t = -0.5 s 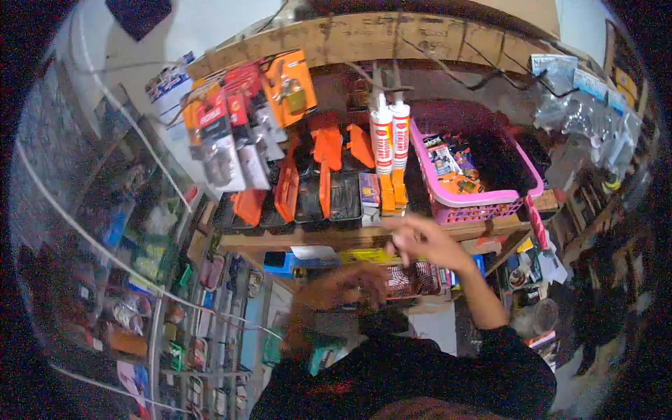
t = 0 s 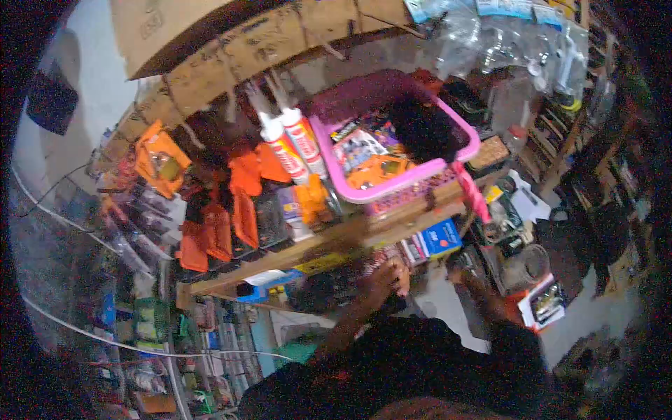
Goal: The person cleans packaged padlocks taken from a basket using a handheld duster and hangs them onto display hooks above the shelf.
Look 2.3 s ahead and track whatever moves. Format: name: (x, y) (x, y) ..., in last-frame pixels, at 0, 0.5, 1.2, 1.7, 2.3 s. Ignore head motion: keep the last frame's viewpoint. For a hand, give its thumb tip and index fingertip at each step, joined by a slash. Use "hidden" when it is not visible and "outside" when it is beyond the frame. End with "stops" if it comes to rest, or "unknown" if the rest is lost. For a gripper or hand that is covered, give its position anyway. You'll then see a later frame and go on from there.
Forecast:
left hand: (400, 273)/(404, 281) (354, 316)/(358, 320) (372, 294)/(372, 295) (357, 152)/(347, 149) (387, 170)/(376, 152)
right hand: (441, 290)/(442, 294) (444, 297)/(447, 303) (448, 286)/(450, 291) (419, 290)/(418, 294) (475, 221)/(467, 226)

